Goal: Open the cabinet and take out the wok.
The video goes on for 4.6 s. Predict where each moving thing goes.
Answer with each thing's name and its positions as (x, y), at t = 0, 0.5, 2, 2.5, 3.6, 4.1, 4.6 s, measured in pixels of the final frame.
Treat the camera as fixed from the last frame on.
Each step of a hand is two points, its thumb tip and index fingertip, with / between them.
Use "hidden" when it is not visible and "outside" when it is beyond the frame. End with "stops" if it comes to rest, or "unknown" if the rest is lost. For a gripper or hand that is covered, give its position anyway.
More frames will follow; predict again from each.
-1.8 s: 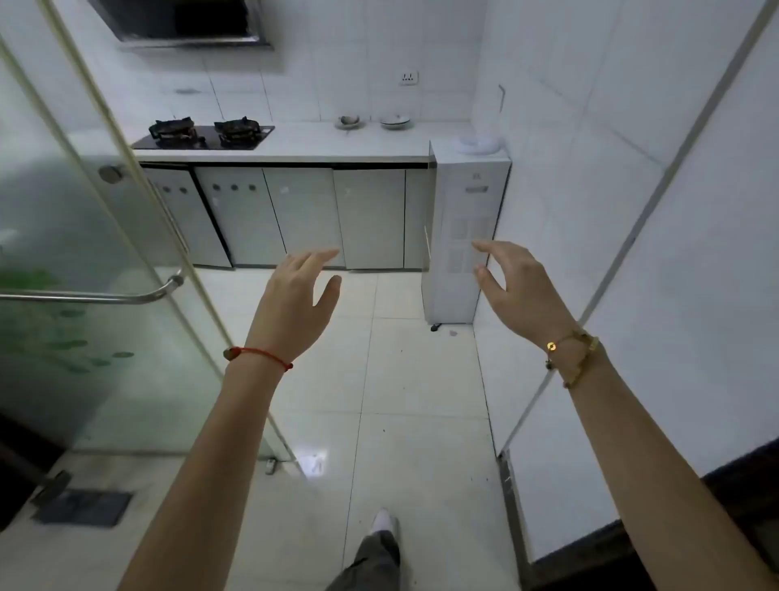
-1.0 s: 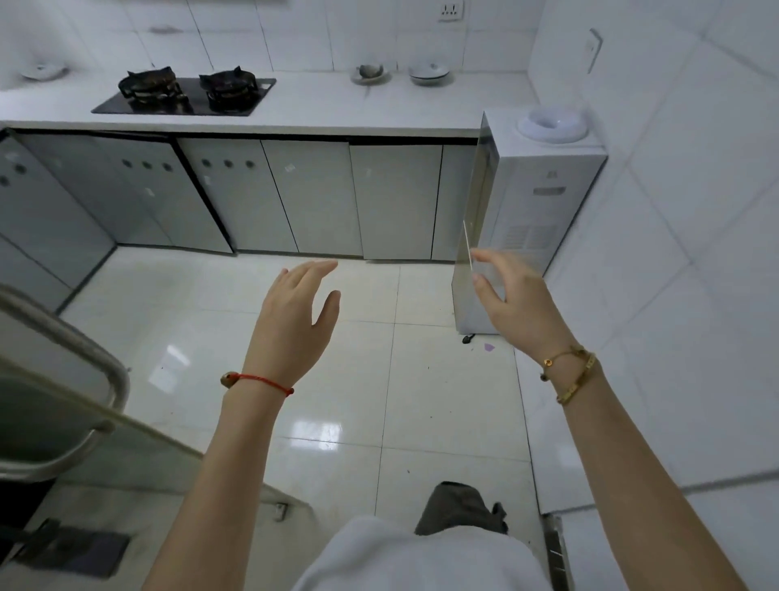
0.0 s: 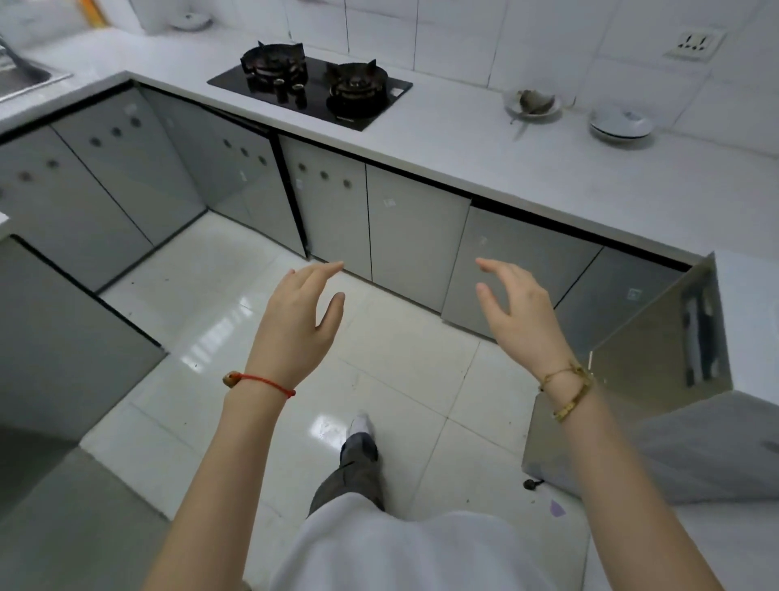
gray cabinet door with black frame: (511, 274) (511, 274) (511, 274) (511, 274) (488, 272) (489, 289) (497, 303)
left hand: (336, 296)/(340, 268) (333, 144)/(339, 127) (423, 181)/(432, 176) (434, 228)/(442, 222) (456, 243)/(461, 235) (457, 271)/(465, 262) (466, 298)/(477, 287)
right hand: (481, 283)/(478, 261) (423, 156)/(426, 145) (465, 198)/(471, 195) (464, 227)/(472, 221) (462, 218)/(472, 211) (465, 244)/(478, 240) (477, 271)/(487, 264)

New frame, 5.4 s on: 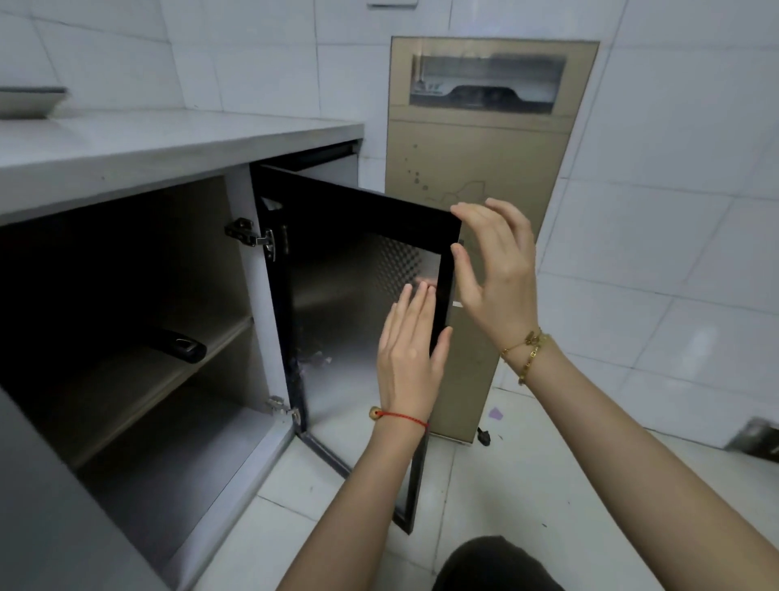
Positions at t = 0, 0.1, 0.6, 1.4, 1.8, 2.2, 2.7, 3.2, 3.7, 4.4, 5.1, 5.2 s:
gray cabinet door with black frame: (355, 335) (360, 332) (372, 313) (368, 303) (367, 303) (370, 310) (376, 287) stops
black wok: (73, 299) (73, 299) (73, 299) (73, 299) (73, 299) (73, 299) (73, 299) (73, 299) (55, 308) (43, 313) (78, 323) (83, 325)
left hand: (446, 327)/(429, 289) (454, 319)/(437, 281) (457, 318)/(436, 277) (456, 307)/(437, 269) (456, 304)/(437, 267) (447, 302)/(434, 265) (362, 294)/(351, 271) (191, 355)/(176, 342) (121, 346)/(113, 354) (119, 333)/(136, 335) (169, 347)/(182, 346) (175, 350)/(192, 348)
right hand: (465, 240)/(462, 207) (474, 234)/(470, 204) (489, 221)/(490, 185) (486, 214)/(490, 179) (487, 213)/(490, 176) (486, 218)/(490, 182) (408, 253)/(402, 236) (245, 315)/(243, 299) (151, 323)/(160, 311) (124, 334)/(140, 348) (163, 361)/(177, 366) (169, 365)/(183, 371)

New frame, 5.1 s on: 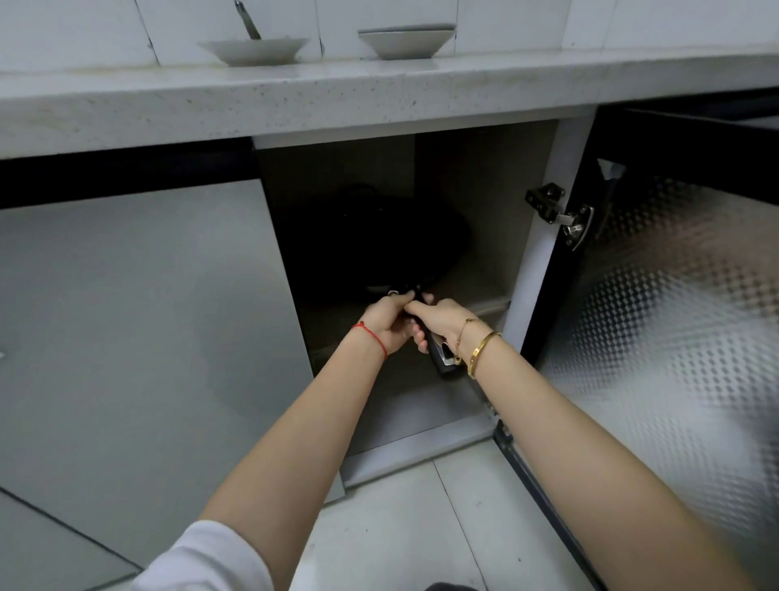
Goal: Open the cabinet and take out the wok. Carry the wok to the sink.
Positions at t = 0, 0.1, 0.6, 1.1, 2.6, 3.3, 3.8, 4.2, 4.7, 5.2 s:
black wok: (371, 244) (371, 248) (388, 277) (406, 266) hidden hidden hidden hidden hidden hidden
left hand: (415, 298)/(424, 303) (418, 304)/(431, 310) (429, 348)/(444, 350) (447, 420)/(471, 422) unknown
right hand: (404, 308)/(410, 320) (406, 315)/(412, 329) (416, 357)/(417, 388) (428, 430)/(416, 469) unknown

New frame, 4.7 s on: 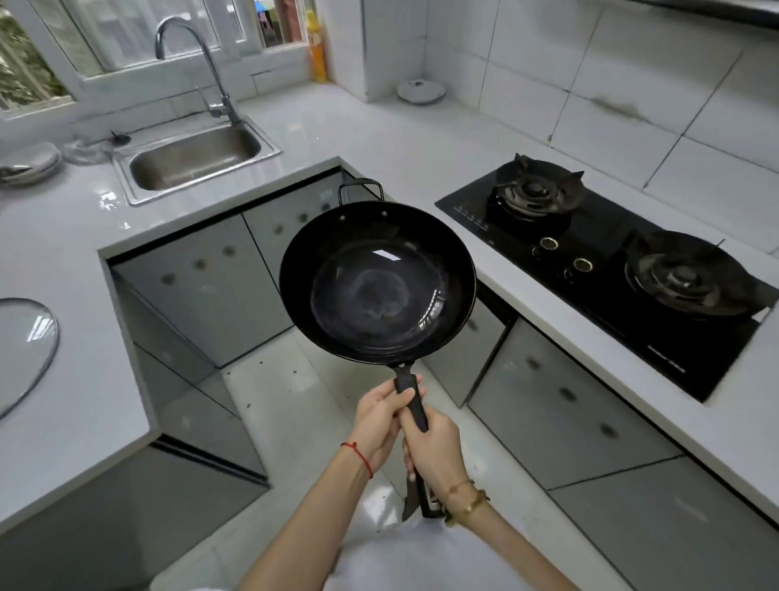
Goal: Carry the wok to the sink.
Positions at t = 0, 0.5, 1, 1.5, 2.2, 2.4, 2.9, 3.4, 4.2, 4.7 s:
black wok: (377, 283) (375, 169) (398, 109) (415, 91) (421, 99) stops
left hand: (412, 395)/(419, 382) (397, 254)/(405, 247) (404, 181)/(412, 177) (400, 154)/(410, 151) (390, 153)/(401, 155) (390, 155)/(400, 157) (388, 156)/(398, 158) (388, 153)/(396, 159) (364, 141)/(372, 136) (372, 136)/(378, 134)
right hand: (405, 401)/(401, 434) (392, 255)/(389, 276) (397, 179)/(391, 193) (393, 145)/(384, 159) (383, 145)/(372, 154) (382, 148)/(372, 155) (383, 150)/(373, 157) (384, 149)/(381, 161) (386, 159)/(404, 171) (391, 150)/(401, 156)

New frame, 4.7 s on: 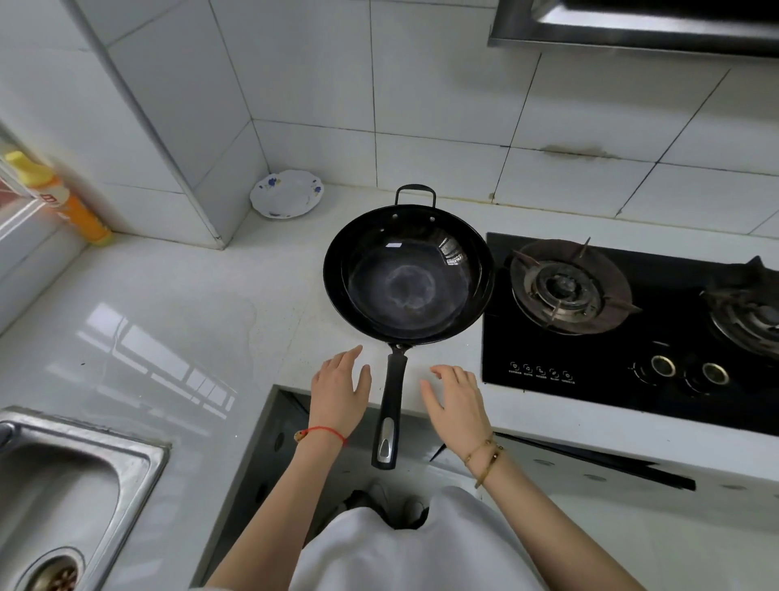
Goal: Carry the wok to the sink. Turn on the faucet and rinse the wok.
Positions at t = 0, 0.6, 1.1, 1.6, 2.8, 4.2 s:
black wok: (409, 274) (404, 271) (403, 270) (377, 270) outside outside
left hand: (365, 367)/(359, 348) (403, 360)/(406, 379) (404, 361)/(413, 376) (404, 370)/(415, 382) outside outside
right hand: (426, 381)/(431, 369) (381, 385)/(386, 389) (388, 377)/(386, 383) (391, 391)/(390, 389) outside outside

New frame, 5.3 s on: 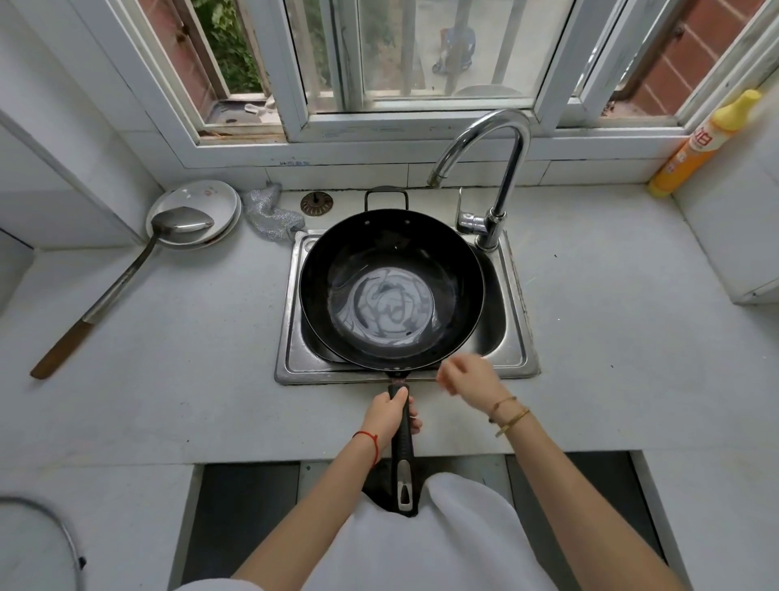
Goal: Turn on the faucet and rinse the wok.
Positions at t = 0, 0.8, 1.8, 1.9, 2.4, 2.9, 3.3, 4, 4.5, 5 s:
left hand: (406, 393)/(412, 404) (404, 393)/(411, 403) (404, 392)/(412, 403) (404, 392)/(412, 403) (405, 392)/(413, 403) (404, 391)/(413, 401) (406, 392)/(417, 403) (421, 392)/(430, 403) (420, 385)/(427, 399) (427, 390)/(436, 399)
right hand: (446, 363)/(439, 382) (466, 214)/(462, 196) (458, 221)/(450, 202) (457, 220)/(449, 202) (474, 251)/(462, 257) (403, 413)/(406, 418) (386, 416)/(386, 426) (402, 414)/(403, 426) (405, 410)/(402, 433) (410, 416)/(410, 432)

